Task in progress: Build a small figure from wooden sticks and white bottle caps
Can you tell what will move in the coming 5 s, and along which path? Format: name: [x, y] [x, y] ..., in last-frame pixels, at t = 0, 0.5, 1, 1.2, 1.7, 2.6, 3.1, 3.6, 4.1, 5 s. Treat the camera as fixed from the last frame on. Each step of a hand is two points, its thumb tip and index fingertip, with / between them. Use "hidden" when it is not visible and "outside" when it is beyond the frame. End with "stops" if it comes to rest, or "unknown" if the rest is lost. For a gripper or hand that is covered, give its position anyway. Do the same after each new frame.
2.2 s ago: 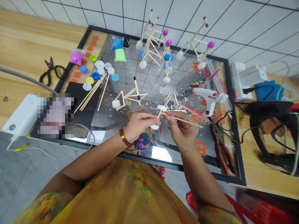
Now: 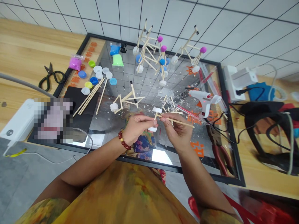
right hand: [162, 120]/[161, 117] [162, 120]/[161, 117] [162, 120]/[160, 116] [162, 119]/[160, 117] [162, 119]/[160, 117] [162, 119]/[161, 117] [162, 120]/[160, 117] [162, 120]/[161, 117] [162, 120]/[160, 117] [160, 121]/[165, 111]

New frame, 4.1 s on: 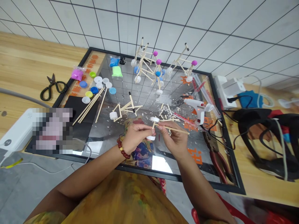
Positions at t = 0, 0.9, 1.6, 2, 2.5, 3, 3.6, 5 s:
right hand: [160, 128]/[158, 126] [158, 129]/[163, 119] [162, 128]/[160, 125] [162, 128]/[160, 126] [161, 128]/[160, 126] [161, 127]/[159, 126] [161, 127]/[160, 125] [160, 128]/[158, 126]

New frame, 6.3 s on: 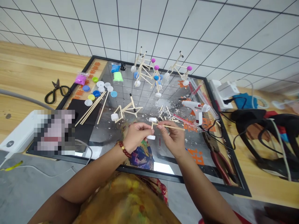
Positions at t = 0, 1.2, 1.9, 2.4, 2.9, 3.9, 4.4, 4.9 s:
wooden stick assembly with two white caps: [153, 125] [153, 124] [152, 124] [152, 124] [152, 124] [152, 124] [152, 121] [146, 129]
left hand: [157, 131]/[154, 131] [152, 131]/[151, 130] [152, 130]/[150, 130] [152, 130]/[151, 130] [152, 130]/[151, 130] [152, 131]/[151, 131] [153, 128]/[150, 126] [142, 134]/[142, 135]
right hand: [159, 127]/[157, 126] [158, 125]/[157, 126] [157, 125]/[155, 125] [157, 125]/[155, 126] [157, 125]/[156, 128] [158, 125]/[156, 126] [155, 129]/[162, 118] [155, 141]/[158, 135]

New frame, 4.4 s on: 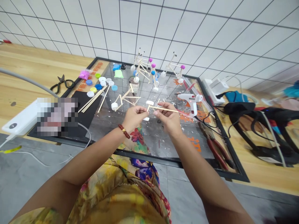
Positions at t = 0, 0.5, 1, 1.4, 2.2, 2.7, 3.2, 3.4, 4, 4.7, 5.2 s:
wooden stick assembly with two white caps: [149, 108] [145, 117] [139, 122] stops
white hot glue gun: [191, 99] [191, 99] [191, 99] [191, 99] [216, 95] [183, 121] [157, 131] stops
left hand: [151, 113]/[148, 113] [140, 121]/[141, 123] [139, 129]/[136, 123] [135, 138]/[130, 116] [134, 133]/[130, 119] [134, 132]/[131, 120] [134, 132]/[132, 123] [134, 132]/[131, 124] stops
right hand: [152, 112]/[159, 105] [153, 127]/[156, 123] [148, 130]/[149, 129] [180, 122]/[179, 122] [208, 98]/[210, 96] [178, 127]/[177, 124] [156, 135]/[159, 132] [156, 135]/[157, 131] stops

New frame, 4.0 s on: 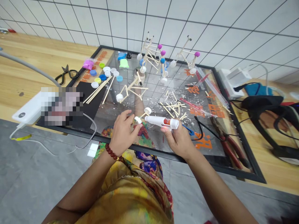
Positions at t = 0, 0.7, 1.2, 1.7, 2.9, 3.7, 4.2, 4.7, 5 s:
white hot glue gun: [164, 123] [165, 123] [165, 122] [168, 124] hidden [211, 93] [213, 93] stops
left hand: [140, 124]/[137, 118] [139, 124]/[137, 118] [138, 124]/[137, 118] [138, 123]/[137, 118] [138, 124]/[137, 120] [138, 123]/[135, 115] [139, 124]/[135, 113] stops

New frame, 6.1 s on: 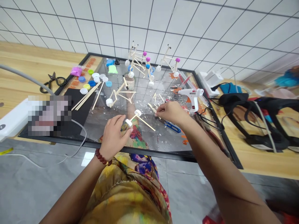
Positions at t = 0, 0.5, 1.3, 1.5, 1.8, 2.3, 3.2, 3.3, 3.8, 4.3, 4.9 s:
right hand: [158, 113]/[159, 115] [160, 114]/[160, 117] [168, 126]/[171, 125] [173, 127]/[176, 127] [160, 118]/[162, 120] [164, 115]/[165, 116] [162, 116]/[160, 118] [162, 116]/[161, 117] [170, 111]/[168, 111] [174, 116]/[172, 116] [169, 137]/[166, 136]

